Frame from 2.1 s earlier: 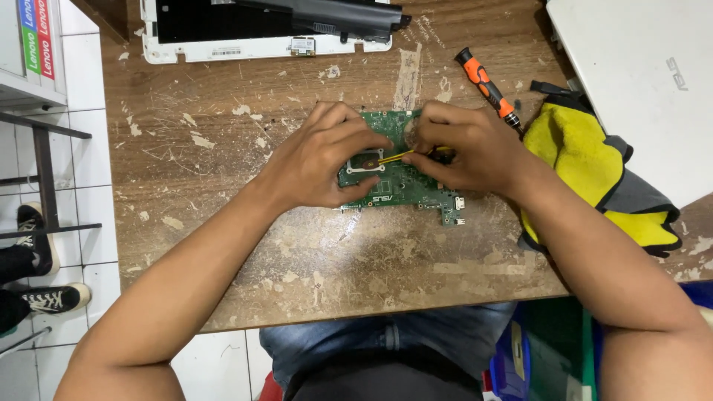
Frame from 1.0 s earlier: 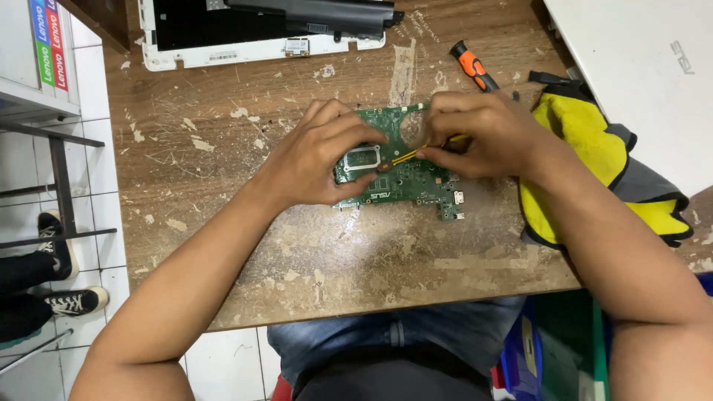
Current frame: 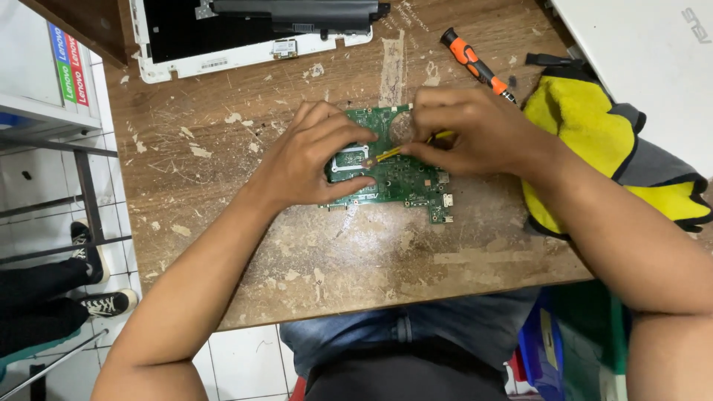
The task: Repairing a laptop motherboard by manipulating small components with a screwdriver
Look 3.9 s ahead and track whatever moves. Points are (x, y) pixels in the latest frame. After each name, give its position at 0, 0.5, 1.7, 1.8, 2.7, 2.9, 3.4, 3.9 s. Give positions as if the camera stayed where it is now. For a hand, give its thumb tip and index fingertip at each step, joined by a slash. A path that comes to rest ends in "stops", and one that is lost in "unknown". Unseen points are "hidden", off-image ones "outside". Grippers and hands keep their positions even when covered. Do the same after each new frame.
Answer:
yellow toothbrush: (411, 146) (427, 137) (423, 141) (423, 141) (418, 128) (415, 130) (405, 136) (395, 140)
left hand: (374, 180)/(375, 140) (365, 180)/(369, 151) (371, 190)/(375, 170) (370, 191)/(374, 170) (349, 229)/(363, 112) (355, 220)/(363, 113) (362, 217)/(364, 112) (365, 220)/(367, 111)
right hand: (404, 149)/(427, 145) (423, 138)/(442, 130) (420, 141)/(440, 135) (420, 141)/(439, 135) (415, 135)/(433, 128) (416, 138)/(424, 133) (405, 146)/(406, 141) (401, 151)/(400, 143)

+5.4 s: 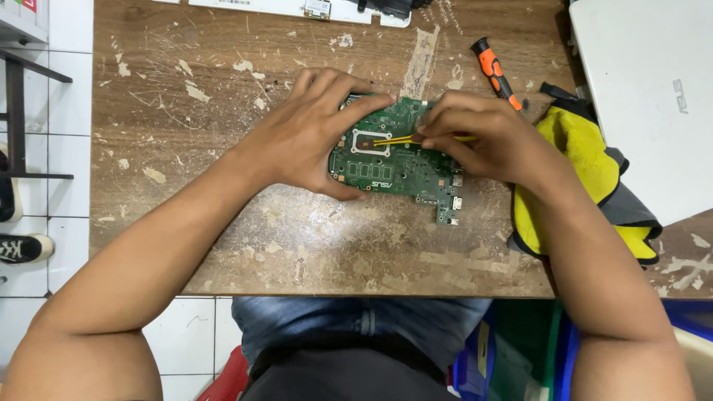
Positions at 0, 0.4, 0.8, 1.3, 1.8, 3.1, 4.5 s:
right hand: (425, 146)/(422, 144) (425, 149)/(423, 145) (417, 151)/(414, 150) (415, 143)/(417, 141) (425, 142)/(425, 138) (425, 137)/(450, 142) (416, 144)/(431, 145)

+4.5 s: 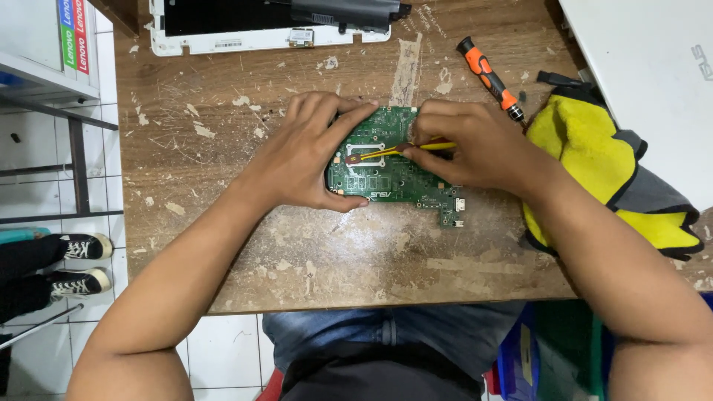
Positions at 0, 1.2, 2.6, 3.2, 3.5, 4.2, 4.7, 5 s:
green laptop motherboard: (393, 159) (392, 158) (389, 163) (400, 164) (397, 173) (399, 169) (392, 174) (386, 177)
yellow toothbrush: (403, 150) (408, 136) (428, 119) (423, 121) (422, 113) (434, 114) (438, 120) (438, 113)
left hand: (366, 208)/(372, 106) (366, 208)/(372, 105) (365, 160)/(346, 80) (362, 150)/(365, 117) (365, 155)/(371, 125) (360, 152)/(367, 120) (349, 140)/(362, 121) (342, 143)/(361, 124)
right hand: (406, 152)/(422, 150) (412, 140)/(442, 137) (418, 122)/(444, 114) (418, 116)/(441, 120) (417, 109)/(443, 114) (428, 108)/(451, 115) (432, 116)/(457, 121) (433, 109)/(461, 116)

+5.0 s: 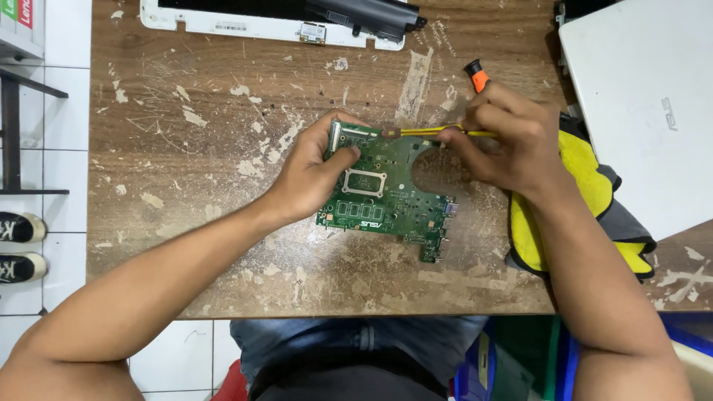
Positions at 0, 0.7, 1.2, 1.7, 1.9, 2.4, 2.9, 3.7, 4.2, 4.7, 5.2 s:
green laptop motherboard: (390, 188) (387, 187) (394, 185) (394, 184) (394, 184) (396, 182) (401, 187) (403, 189) (403, 184) stops
yellow toothbrush: (446, 131) (438, 145) (451, 117) (443, 126) (442, 127) (438, 130) (433, 131) (419, 141) (431, 132) (431, 134) (424, 135)
left hand: (349, 149)/(370, 132) (348, 151)/(368, 133) (364, 142)/(359, 107) (361, 144)/(361, 127) (357, 147)/(360, 132) (356, 146)/(362, 137) (365, 150)/(359, 108) (363, 153)/(357, 105) (361, 152)/(356, 109) (360, 148)/(355, 106) (365, 153)/(361, 112)
right hand: (442, 127)/(468, 137) (430, 138)/(455, 147) (447, 112)/(469, 119) (437, 120)/(446, 121) (435, 121)/(446, 123) (434, 124)/(445, 124) (438, 121)/(431, 130) (420, 131)/(418, 137) (435, 122)/(430, 134) (435, 124)/(431, 134) (429, 123)/(426, 130)

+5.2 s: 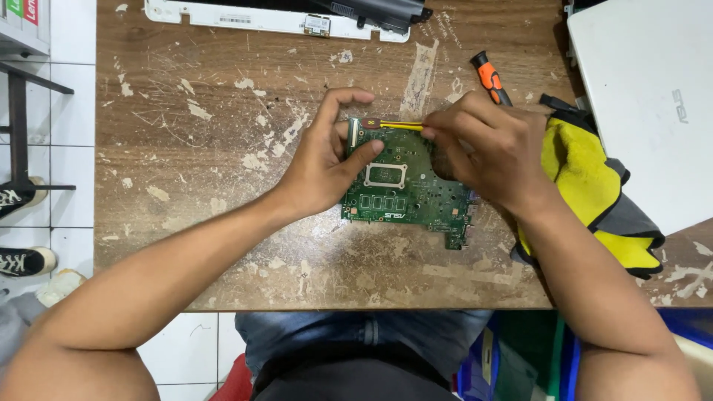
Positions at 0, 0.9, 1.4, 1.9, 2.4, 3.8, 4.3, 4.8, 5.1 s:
yellow toothbrush: (428, 128) (423, 132) (428, 128) (437, 126) (452, 111) (442, 123) stops
left hand: (368, 147)/(364, 105) (377, 149)/(370, 102) (372, 142)/(366, 93) (373, 140)/(367, 93) (372, 135)/(367, 104) (373, 142)/(368, 129) (378, 145)/(372, 133) (376, 146)/(373, 136) (377, 145)/(365, 135)
right hand: (432, 115)/(430, 123) (424, 122)/(424, 130) (430, 120)/(428, 128) (439, 118)/(437, 124) (455, 104)/(461, 109) (438, 117)/(454, 121) stops

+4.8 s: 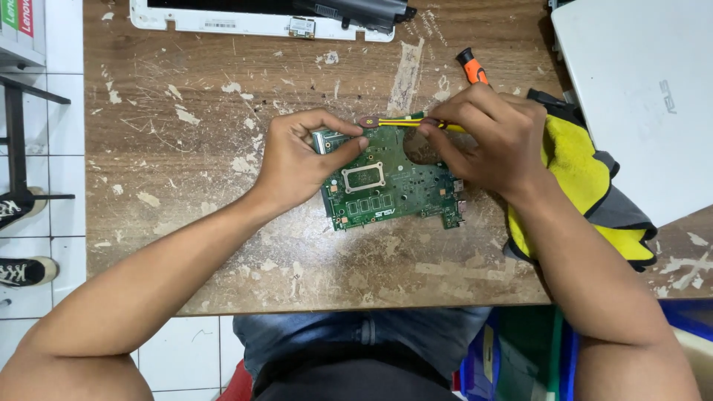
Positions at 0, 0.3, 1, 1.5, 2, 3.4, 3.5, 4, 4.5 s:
green laptop motherboard: (389, 172) (390, 174) (395, 182) (393, 180) (390, 171) (387, 159) (386, 159) (390, 145) (385, 117)
yellow toothbrush: (426, 124) (428, 121) (416, 135) (410, 136) (438, 121) (441, 117) (449, 109) (469, 91) (518, 64)
left hand: (363, 144)/(360, 134) (364, 144)/(351, 133) (372, 155)/(348, 126) (374, 151)/(349, 124) (368, 143)/(348, 113) (348, 121)/(342, 105) (346, 121)/(340, 106) (344, 120)/(326, 94) (343, 143)/(332, 129)
right hand: (419, 119)/(434, 119) (422, 116)/(438, 119) (411, 131)/(425, 127) (403, 134)/(418, 133) (436, 119)/(454, 114) (442, 111)/(459, 111) (452, 106)/(461, 103) (452, 90)/(459, 68) (493, 64)/(465, 64)

